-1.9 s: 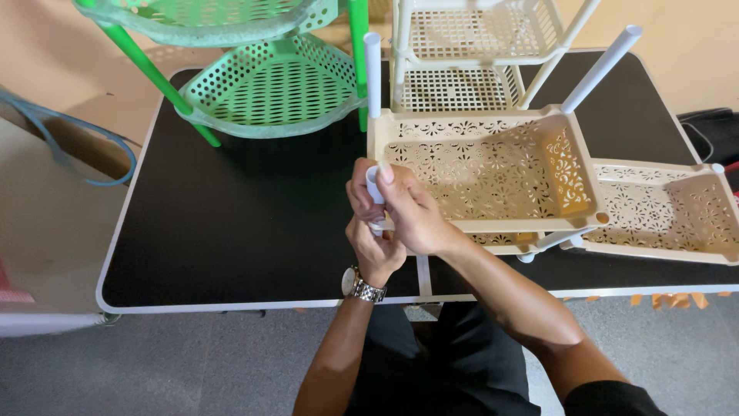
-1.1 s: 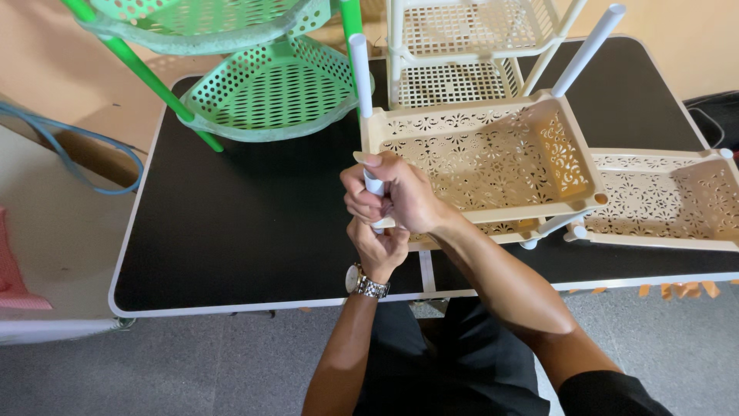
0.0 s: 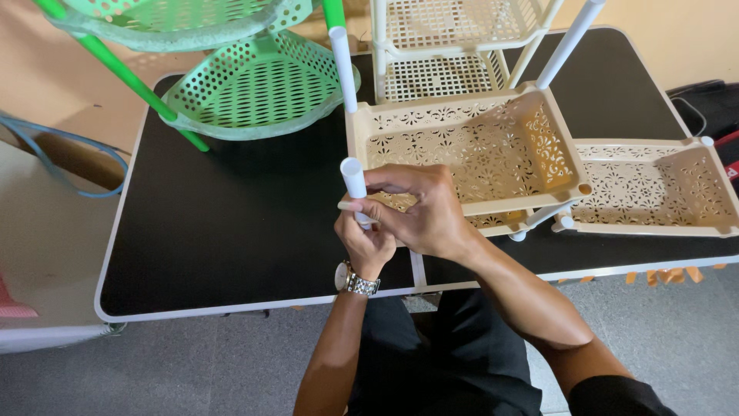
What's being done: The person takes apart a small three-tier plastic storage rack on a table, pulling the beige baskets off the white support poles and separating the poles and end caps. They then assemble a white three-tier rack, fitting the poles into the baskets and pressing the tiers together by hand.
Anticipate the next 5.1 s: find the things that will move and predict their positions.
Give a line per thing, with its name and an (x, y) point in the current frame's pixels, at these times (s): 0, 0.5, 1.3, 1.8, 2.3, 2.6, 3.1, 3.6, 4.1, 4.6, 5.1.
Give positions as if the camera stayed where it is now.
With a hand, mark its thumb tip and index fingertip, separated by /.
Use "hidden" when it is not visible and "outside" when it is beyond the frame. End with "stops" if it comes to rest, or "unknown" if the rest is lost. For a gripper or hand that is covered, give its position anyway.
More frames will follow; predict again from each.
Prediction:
white support pole: (357, 190) (511, 91) (572, 190) (565, 185) stops
white support pole: (570, 42) (570, 42) (570, 42) (570, 42) (572, 59) (575, 62) (585, 58) (584, 55) (576, 66) stops
beige perforated basket: (464, 154) (452, 159) (457, 163) (459, 162) (458, 174) (458, 174) (450, 181) stops
left hand: (394, 221)/(366, 189) (385, 208)/(353, 176) (372, 216)/(344, 184) (371, 216)/(345, 185) (374, 227)/(299, 174) (462, 188)/(455, 122) (466, 180)/(487, 114) (463, 197)/(481, 115) (459, 194)/(483, 116) stops
right hand: (354, 207)/(355, 183) (497, 98)/(501, 76) (565, 175)/(576, 178) (581, 130)/(582, 131) (589, 44)/(542, 54) (604, 42)/(546, 56) (631, 25)/(568, 77) (665, 5)/(577, 79) (553, 96)/(577, 74) (543, 99)/(555, 92) (548, 96)/(551, 88)

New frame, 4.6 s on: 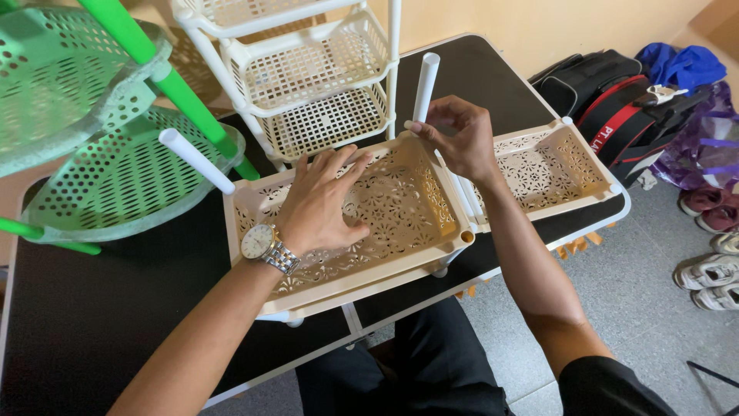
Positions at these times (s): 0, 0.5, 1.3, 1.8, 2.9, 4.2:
white support pole: (424, 92) (423, 90) (484, 162) (479, 187) stops
white support pole: (196, 161) (196, 161) (196, 161) (196, 161) (196, 161) (171, 167)
beige perforated basket: (349, 222) (348, 222) (337, 225) (341, 220) (349, 217) (343, 201)
left hand: (364, 232)/(363, 154) (363, 232)/(364, 153) (356, 231)/(363, 150) (357, 225)/(369, 145) (225, 209)/(211, 180) (217, 217)/(225, 191)
right hand: (413, 126)/(422, 116) (415, 123)/(417, 114) (487, 178)/(494, 176) (488, 192)/(493, 200) (287, 179)/(283, 149) (81, 152)/(150, 175)

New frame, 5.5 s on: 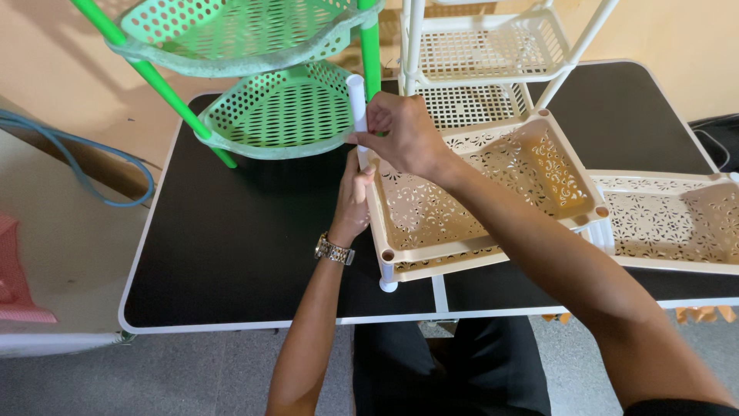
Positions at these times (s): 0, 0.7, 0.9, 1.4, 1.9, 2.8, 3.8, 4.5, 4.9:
white support pole: (359, 116) (378, 83) (422, 69) (674, 174) (637, 219) stops
beige perforated basket: (485, 188) (482, 189) (472, 192) (443, 190) (430, 187) (474, 182) (464, 188) (448, 198) (447, 274)
beige perforated basket with feet: (448, 262) (448, 262) (448, 262) (448, 262) (448, 262) (450, 252) (446, 259) (425, 268) (430, 260)
white support pole: (388, 272) (388, 272) (388, 272) (388, 272) (388, 272) (380, 255) hidden hidden hidden
left hand: (369, 168)/(369, 141) (369, 168)/(374, 144) (370, 168)/(375, 147) (355, 173)/(366, 145) (356, 160)/(367, 137) (374, 259)/(367, 235) (362, 246)/(353, 229) (341, 235)/(341, 220) (339, 192)/(355, 179)
right hand: (352, 139)/(367, 121) (372, 108)/(368, 98) (415, 102)/(416, 93) (657, 189)/(677, 181) (621, 223)/(630, 228) (586, 234)/(586, 219) (577, 243)/(574, 223) (627, 252)/(603, 214) (574, 170)/(538, 159)

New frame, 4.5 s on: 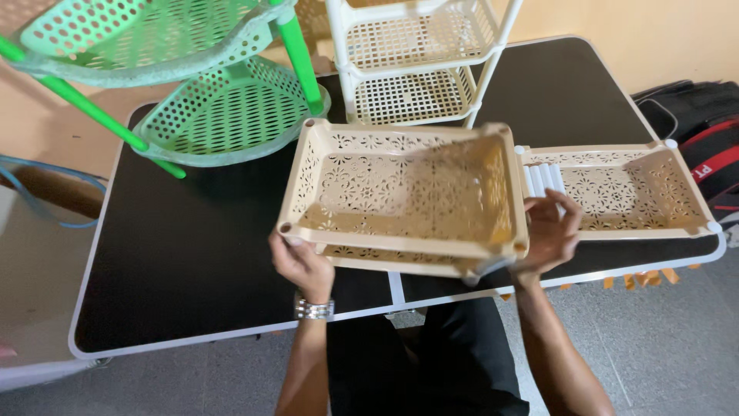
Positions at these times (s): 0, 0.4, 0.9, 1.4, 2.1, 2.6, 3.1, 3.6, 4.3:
beige perforated basket: (402, 188) (409, 264) (382, 260) (414, 151) (403, 158) stops
beige perforated basket with feet: (393, 259) (397, 250) (403, 239) (410, 227) (403, 229) stops
left hand: (295, 234)/(296, 219) (293, 190)/(309, 176) (340, 173)/(351, 153) (285, 229)/(291, 205) (313, 225)/(305, 209) (310, 222)/(301, 208) (312, 222)/(303, 208) (310, 223)/(301, 211) (307, 225)/(299, 212)
right hand: (571, 227)/(550, 192) (518, 150)/(487, 142) (504, 155)/(478, 162) (540, 185)/(525, 176) (509, 205)/(509, 184) (506, 200)/(507, 180) (508, 200)/(511, 177) (509, 198)/(505, 184) (512, 201)/(512, 180)

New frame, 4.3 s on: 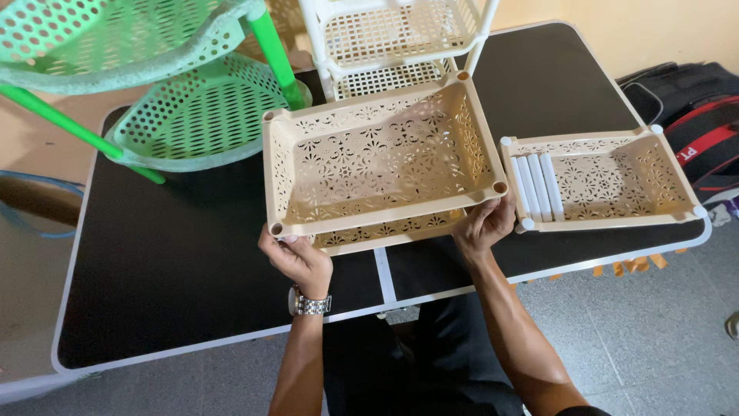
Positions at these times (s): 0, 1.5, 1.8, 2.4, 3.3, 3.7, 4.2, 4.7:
beige perforated basket: (381, 156) (381, 138) (423, 118) (634, 143) (598, 166) stops
beige perforated basket with feet: (387, 231) (388, 203) (388, 203) (388, 203) (388, 203) (388, 203) (388, 203) (358, 206)
white support pole: hidden (481, 202) (481, 202) (481, 202) (481, 202) (481, 202) (481, 202) (454, 207)
left hand: (288, 233)/(279, 219) (307, 247)/(268, 190) (323, 230)/(317, 188) (567, 211)/(562, 186) (549, 215)/(534, 198) (550, 214)/(532, 200) (489, 250)/(475, 232) (398, 248)/(391, 239)
right hand: (495, 199)/(495, 177) (535, 154)/(506, 132) (606, 144)/(572, 121) outside outside/(716, 176) outside/(715, 176) (732, 201)/(730, 186) (442, 219)/(449, 207)

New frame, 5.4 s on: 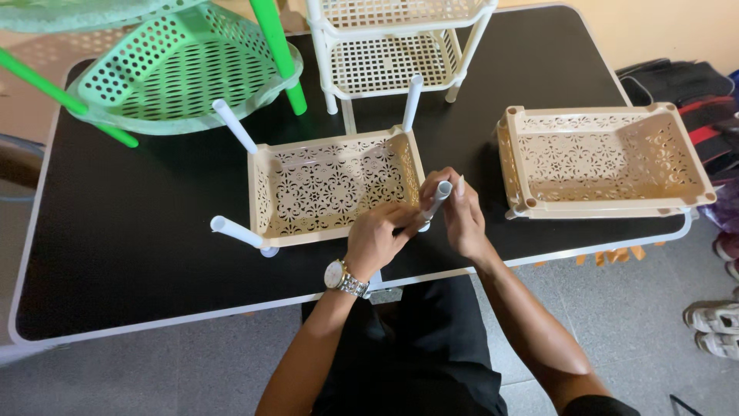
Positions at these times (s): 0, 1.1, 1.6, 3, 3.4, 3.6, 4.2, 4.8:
beige perforated basket with feet: (335, 187) (336, 187) (335, 187) (344, 185) (348, 197) stops
white support pole: (436, 201) (436, 197) (485, 161) hidden (518, 165) stops
white support pole: (412, 103) (412, 103) (412, 103) (412, 103) (424, 120) stops
left hand: (418, 226)/(417, 215) (417, 223)/(413, 215) (419, 220)/(412, 213) (426, 223)/(423, 212) (438, 229)/(414, 197) (417, 185)/(388, 138) (408, 198)/(383, 146) (406, 193)/(382, 144)
right hand: (463, 183)/(432, 197) (423, 205)/(439, 188) (485, 165)/(486, 147) (521, 133)/(527, 122) (435, 112)/(438, 94) (441, 105)/(423, 105) (453, 92)/(429, 121) (415, 122)/(429, 117)

